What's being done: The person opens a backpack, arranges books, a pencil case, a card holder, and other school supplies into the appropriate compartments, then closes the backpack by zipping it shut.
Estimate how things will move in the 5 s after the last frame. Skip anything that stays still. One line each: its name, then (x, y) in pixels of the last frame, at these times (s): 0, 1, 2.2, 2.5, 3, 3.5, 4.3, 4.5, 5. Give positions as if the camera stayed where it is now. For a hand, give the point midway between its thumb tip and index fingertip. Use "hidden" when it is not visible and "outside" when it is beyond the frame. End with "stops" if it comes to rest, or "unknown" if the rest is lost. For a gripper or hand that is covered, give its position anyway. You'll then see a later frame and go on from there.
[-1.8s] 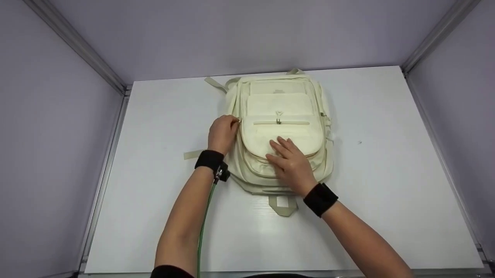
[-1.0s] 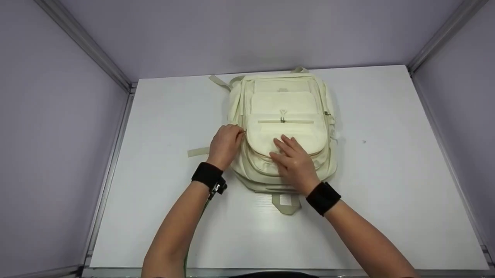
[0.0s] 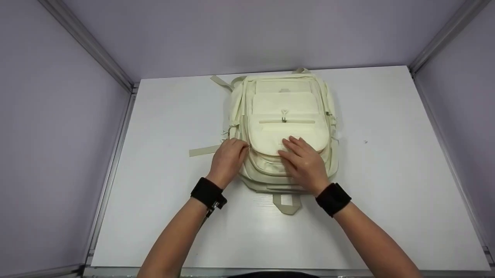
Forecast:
left hand: (249, 147) (252, 154) (276, 161) (273, 160) (271, 154) (271, 153) (298, 153) (297, 152) (294, 151)
right hand: (281, 154) (298, 157) (285, 157) (277, 157) (283, 158) (307, 157) (307, 158) (312, 156) (330, 148)

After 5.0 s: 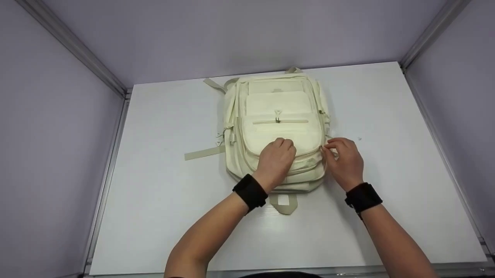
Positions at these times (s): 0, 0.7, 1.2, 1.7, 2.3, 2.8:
left hand: (289, 151) (314, 147) (317, 146) (314, 145) stops
right hand: (324, 147) (325, 146) (325, 145) (326, 132) (321, 117) (321, 116)

